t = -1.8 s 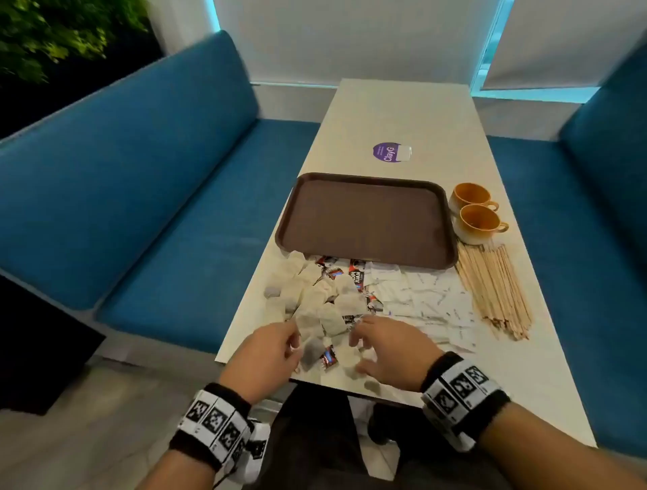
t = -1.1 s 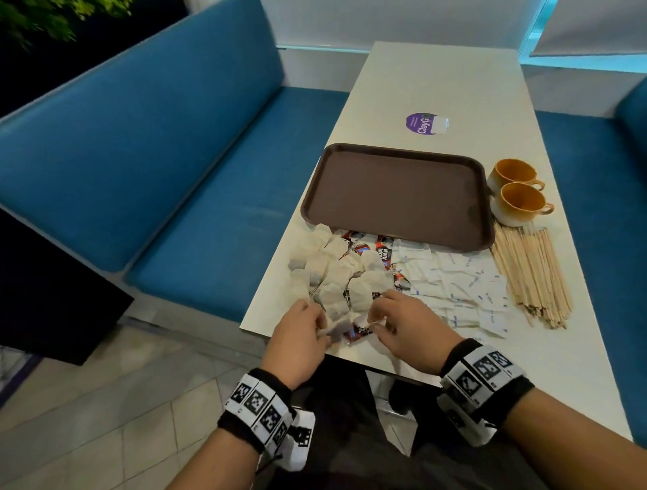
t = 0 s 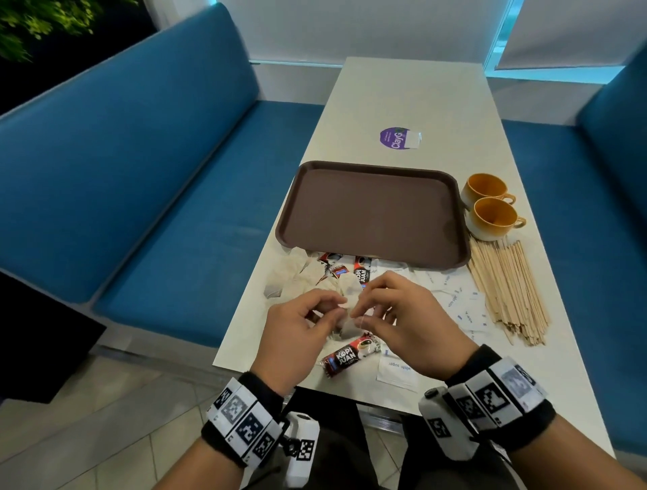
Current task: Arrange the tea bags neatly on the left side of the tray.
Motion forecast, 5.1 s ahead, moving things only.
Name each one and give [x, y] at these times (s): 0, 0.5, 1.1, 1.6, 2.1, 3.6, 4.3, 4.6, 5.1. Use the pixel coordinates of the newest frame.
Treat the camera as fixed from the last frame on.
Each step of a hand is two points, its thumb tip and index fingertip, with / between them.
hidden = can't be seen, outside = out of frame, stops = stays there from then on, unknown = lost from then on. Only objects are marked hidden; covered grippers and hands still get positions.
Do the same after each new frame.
bunch of tea bags: [344, 323] [342, 320] [301, 319] [314, 332] [340, 327] [294, 321] [318, 332] [312, 341] [299, 330]
left hand: [341, 312]/[346, 303] [344, 333]/[343, 310] [297, 313]/[300, 310] [330, 333]/[334, 332] [329, 326]/[336, 320] [290, 314]/[293, 301] [319, 325]/[317, 319] [311, 332]/[312, 306] [297, 319]/[302, 312]
right hand: [356, 325]/[354, 321] [351, 319]/[346, 307] [344, 322]/[341, 302] [355, 327]/[359, 313] [349, 326]/[352, 316] [356, 311]/[355, 306] [332, 320]/[328, 317] [353, 286]/[348, 287] [354, 290]/[351, 287]

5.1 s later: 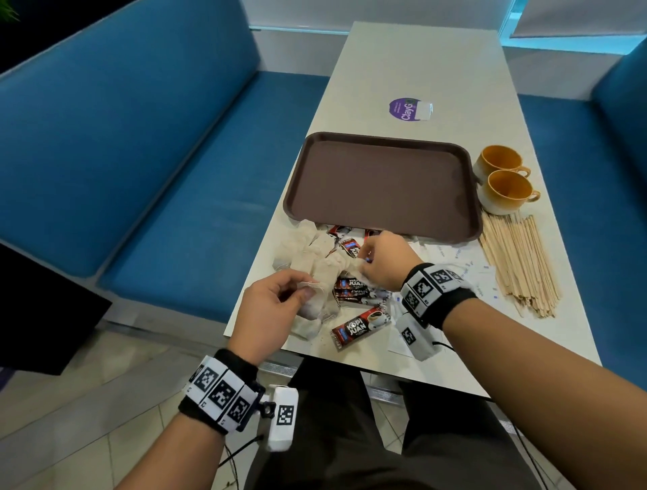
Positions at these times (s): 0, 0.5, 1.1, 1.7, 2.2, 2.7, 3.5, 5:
bunch of tea bags: [311, 300] [327, 299] [259, 302] [303, 314] [261, 301] [247, 307] [297, 309] [305, 295]
left hand: [309, 290]/[314, 283] [329, 298]/[331, 294] [258, 297]/[257, 281] [306, 318]/[312, 312] [261, 299]/[252, 263] [247, 302]/[248, 295] [297, 306]/[303, 298] [304, 292]/[306, 290]
right hand: [364, 263]/[361, 260] [361, 261]/[370, 260] [324, 303]/[326, 282] [319, 292]/[324, 286] [317, 291]/[306, 283] [308, 316]/[292, 312] [320, 282]/[319, 277] [325, 261]/[325, 260]

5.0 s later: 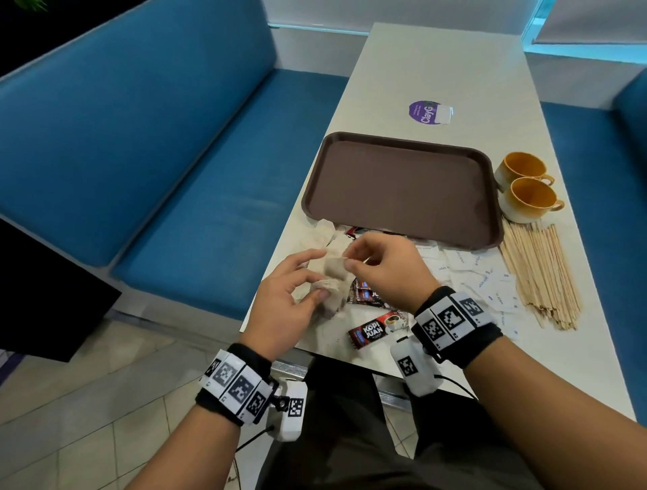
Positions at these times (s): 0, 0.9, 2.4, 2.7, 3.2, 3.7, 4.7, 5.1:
bunch of tea bags: [326, 295] [308, 303] [295, 287] [315, 285] [347, 293] [349, 283] [316, 212] [328, 216]
white tea bag with string: hidden hidden hidden hidden hidden hidden [444, 174] [382, 211]
left hand: [324, 292]/[327, 290] [306, 295]/[311, 285] [294, 277]/[292, 268] [313, 272]/[316, 270] [344, 274]/[358, 277] [359, 280]/[365, 271] [315, 211]/[331, 211] [335, 207]/[341, 213]
right hand: [347, 262]/[347, 261] [351, 268]/[354, 267] [357, 287]/[358, 286] [375, 283]/[380, 276] [361, 271]/[361, 273] [366, 266]/[366, 254] [443, 189]/[446, 169] [384, 210]/[383, 212]

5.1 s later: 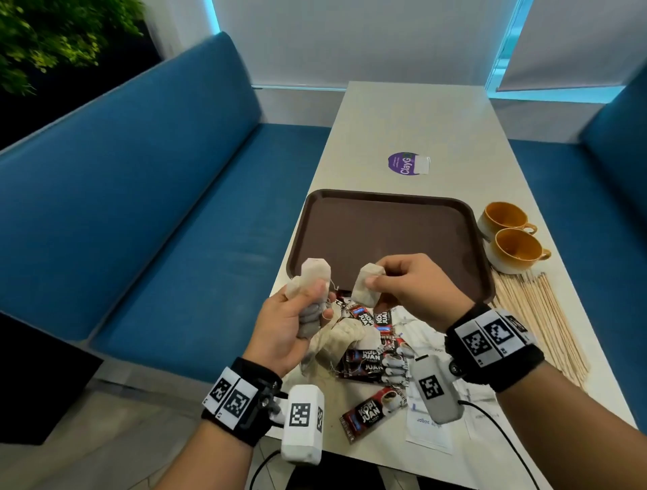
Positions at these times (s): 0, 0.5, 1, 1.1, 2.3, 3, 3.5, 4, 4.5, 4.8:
bunch of tea bags: [311, 293] [320, 265] [288, 246] [286, 247] [282, 246] [289, 247] [295, 250] [281, 252] stops
white tea bag with string: [367, 284] [342, 235] [334, 202] [324, 201] [319, 199] stops
white tea bag with string: hidden hidden hidden hidden hidden hidden [306, 224] [313, 194] [315, 214] [317, 208]
left hand: [318, 284]/[325, 287] [336, 263]/[335, 266] [296, 235]/[302, 242] [296, 235]/[300, 242] [291, 235]/[293, 244] [298, 235]/[301, 243] [303, 224]/[309, 241] [277, 227]/[295, 242] [280, 252]/[292, 249] [286, 251]/[292, 244]
right hand: [369, 283]/[368, 284] [342, 239]/[341, 228] [335, 196]/[335, 198] [329, 199]/[326, 200] [327, 192]/[322, 195] [308, 195]/[309, 200] [308, 219]/[311, 226] [322, 185]/[322, 189] [322, 205]/[320, 208] [322, 199]/[322, 200]

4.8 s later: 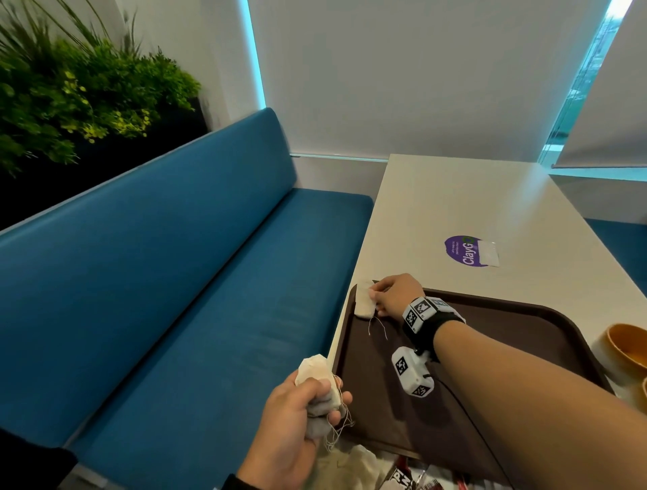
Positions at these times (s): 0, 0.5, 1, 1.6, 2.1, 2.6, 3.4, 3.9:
bunch of tea bags: [318, 390] [319, 397] [344, 429] [325, 433] [313, 414] [311, 421] [341, 426] [338, 454]
white tea bag with string: hidden hidden [361, 403] [362, 393] [349, 336] [363, 319] stops
left hand: [331, 389]/[338, 376] [335, 390]/[338, 381] [372, 440]/[370, 409] [346, 421]/[347, 420] [325, 401]/[330, 398] [324, 408]/[328, 406] [359, 454]/[364, 420] [359, 451]/[363, 436]
right hand: [371, 295]/[371, 297] [376, 308]/[372, 305] [365, 389]/[366, 388] [372, 377]/[373, 379] [359, 322]/[359, 324] [367, 302]/[369, 308] [350, 369]/[353, 370] [379, 406]/[382, 407]

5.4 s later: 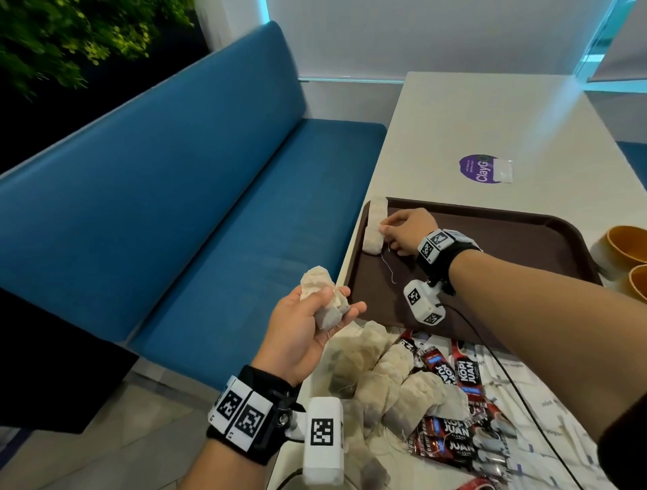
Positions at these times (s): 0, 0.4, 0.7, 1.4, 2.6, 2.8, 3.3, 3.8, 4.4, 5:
bunch of tea bags: [323, 297] [331, 306] [338, 303] [369, 322] [334, 317] [332, 316] [334, 317] [331, 318] [338, 316] [377, 336]
white tea bag with string: hidden hidden hidden [408, 344] [385, 260] [367, 270] [371, 254] stops
left hand: [331, 290]/[337, 286] [335, 310]/[343, 291] [343, 319]/[353, 293] [399, 333]/[402, 319] [343, 318]/[351, 309] [340, 315]/[348, 310] [343, 315]/[350, 311] [341, 316]/[348, 312] [338, 341]/[356, 313] [392, 360]/[401, 335]
right hand: [382, 226]/[382, 228] [389, 239]/[387, 232] [390, 259]/[387, 256] [409, 322]/[407, 314] [393, 246]/[395, 255] [368, 256]/[373, 265] [375, 239]/[378, 242] [384, 243]/[383, 240] [374, 259]/[371, 258] [391, 335]/[394, 332]

